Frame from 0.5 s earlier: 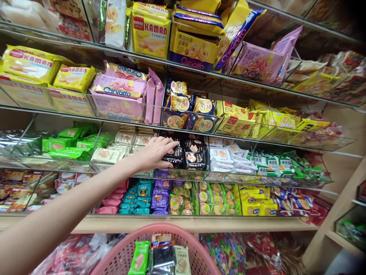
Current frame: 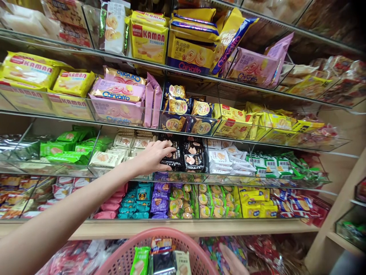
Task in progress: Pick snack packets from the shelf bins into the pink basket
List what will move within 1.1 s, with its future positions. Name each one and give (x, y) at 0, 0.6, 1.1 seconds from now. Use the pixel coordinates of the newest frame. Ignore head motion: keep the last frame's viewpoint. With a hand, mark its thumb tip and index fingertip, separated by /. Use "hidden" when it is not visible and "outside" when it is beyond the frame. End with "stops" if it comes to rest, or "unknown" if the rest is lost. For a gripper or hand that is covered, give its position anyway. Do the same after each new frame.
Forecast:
left hand: (171, 167)/(176, 150) (172, 160)/(175, 146) (170, 159)/(175, 144)

